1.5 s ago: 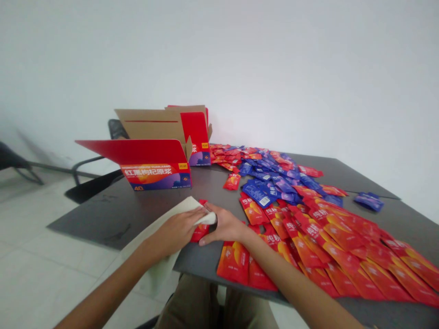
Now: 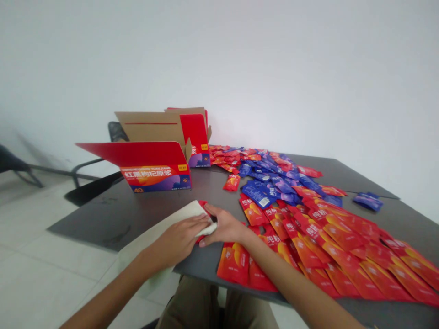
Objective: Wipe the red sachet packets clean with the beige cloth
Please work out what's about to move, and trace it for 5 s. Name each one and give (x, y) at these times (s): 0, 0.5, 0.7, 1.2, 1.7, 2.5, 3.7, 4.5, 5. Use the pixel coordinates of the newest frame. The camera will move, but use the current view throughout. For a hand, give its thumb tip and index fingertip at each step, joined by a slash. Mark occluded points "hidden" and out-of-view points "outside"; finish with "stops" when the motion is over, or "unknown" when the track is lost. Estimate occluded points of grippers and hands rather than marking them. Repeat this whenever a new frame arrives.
red sachet packet: (202, 226) (198, 228) (205, 208) (200, 233) (198, 227) (197, 228) (199, 232) (198, 232) (205, 208)
left hand: (194, 235)/(211, 222) (191, 227)/(206, 214) (196, 237)/(212, 224) (192, 233)/(208, 220) (191, 226)/(206, 213) (190, 225)/(204, 212) (190, 229)/(207, 215) (191, 228)/(206, 215) (194, 234)/(212, 222)

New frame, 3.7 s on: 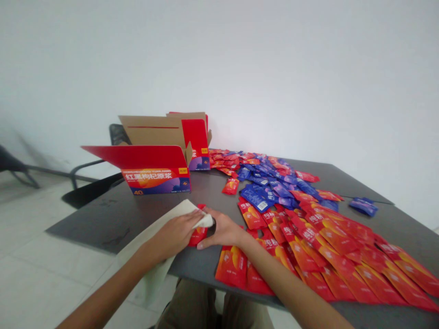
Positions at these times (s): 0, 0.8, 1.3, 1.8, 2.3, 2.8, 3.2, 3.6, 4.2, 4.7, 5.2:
red sachet packet: (198, 233) (198, 234) (205, 209) (196, 228) (198, 236) (199, 235) (198, 230) (196, 226) (198, 236) (197, 232) (198, 239)

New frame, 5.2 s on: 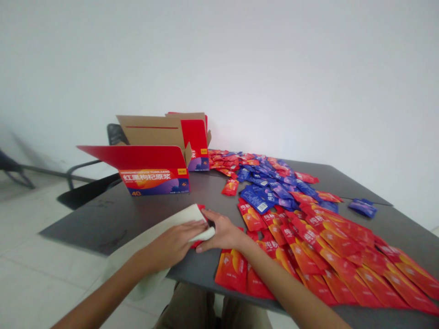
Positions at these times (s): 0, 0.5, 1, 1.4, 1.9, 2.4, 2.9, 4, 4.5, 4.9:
beige cloth: (154, 236) (152, 231) (154, 237) (150, 227) (154, 242) (149, 227) (154, 243) (155, 236) (145, 236) (152, 250)
red sachet packet: (197, 242) (195, 234) (197, 242) (194, 229) (202, 211) (193, 229) (203, 210) (202, 208) (192, 226) (200, 211)
left hand: (192, 236)/(208, 224) (190, 232)/(205, 219) (190, 238)/(207, 225) (188, 231)/(202, 217) (192, 239)/(209, 227) (189, 229)/(202, 216) (192, 240)/(209, 228) (199, 238)/(214, 225) (185, 218)/(190, 212) (195, 224)/(200, 224)
right hand: (197, 255)/(198, 211) (196, 254)/(197, 212) (197, 254)/(198, 211) (197, 253)/(197, 212) (197, 255)/(198, 211) (196, 253)/(197, 211) (196, 255)/(199, 211) (195, 251)/(198, 211) (194, 244)/(198, 212) (193, 243)/(195, 225)

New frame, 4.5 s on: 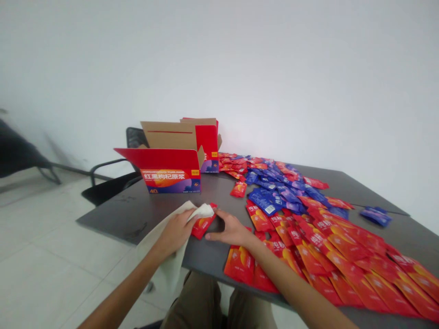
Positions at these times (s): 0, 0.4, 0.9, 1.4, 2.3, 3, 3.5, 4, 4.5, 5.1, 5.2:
beige cloth: (163, 228) (170, 241) (173, 238) (175, 237) (176, 225) (174, 223) (178, 232) (177, 223) (176, 226) (174, 223) (177, 230)
red sachet packet: (204, 223) (211, 210) (216, 232) (218, 230) (214, 231) (213, 227) (217, 211) (216, 227) (214, 232) (213, 226) (217, 216)
left hand: (198, 215)/(202, 210) (207, 221)/(211, 222) (211, 229)/(218, 216) (210, 233)/(218, 219) (208, 228)/(220, 219) (207, 225)/(219, 217) (209, 234)/(224, 224) (207, 228)/(220, 219) (207, 230)/(221, 221) (207, 226)/(219, 218) (210, 233)/(223, 224)
right hand: (206, 240)/(209, 211) (205, 239)/(206, 222) (218, 249)/(210, 228) (218, 245)/(210, 222) (218, 245)/(211, 211) (219, 244)/(211, 213) (220, 246)/(211, 215) (219, 245)/(210, 215) stops

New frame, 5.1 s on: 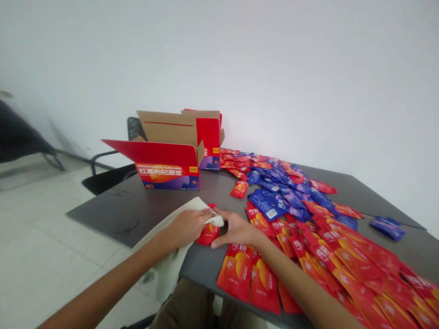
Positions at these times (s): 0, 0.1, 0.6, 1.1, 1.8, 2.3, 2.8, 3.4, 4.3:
beige cloth: (167, 224) (170, 232) (170, 228) (167, 226) (167, 229) (170, 228) (163, 222) (169, 227) (136, 232)
red sachet packet: (209, 230) (214, 219) (211, 237) (207, 236) (208, 239) (210, 237) (208, 229) (210, 235) (206, 224)
left hand: (202, 229)/(216, 221) (205, 237)/(220, 227) (202, 233)/(218, 225) (199, 233)/(216, 224) (201, 232)/(217, 223) (199, 233)/(216, 224) (196, 226)/(210, 217) (199, 231)/(213, 222) (166, 218)/(171, 212)
right hand: (213, 250)/(208, 213) (214, 253)/(207, 214) (215, 253)/(207, 212) (215, 252)/(208, 211) (215, 253)/(207, 214) (214, 252)/(209, 211) (214, 252)/(207, 212) (215, 252)/(209, 212) (193, 247)/(210, 208)

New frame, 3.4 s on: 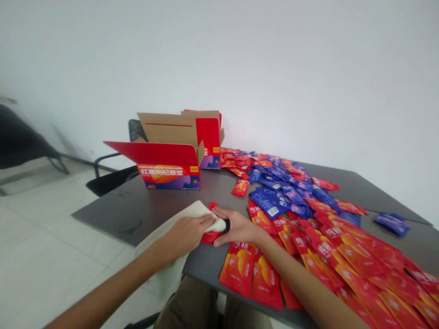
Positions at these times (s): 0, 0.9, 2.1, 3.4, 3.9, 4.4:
beige cloth: (170, 226) (138, 231) (132, 243) hidden hidden (160, 236)
red sachet packet: (211, 233) (207, 223) (204, 220) (207, 214) (203, 232) (207, 216)
left hand: (200, 230)/(214, 220) (167, 218)/(173, 212) (170, 220)/(181, 208) unknown
right hand: (215, 250)/(209, 211) (194, 245)/(211, 207) (213, 230)/(220, 206) (206, 249)/(204, 206) (204, 248)/(197, 208) (204, 249)/(197, 209)

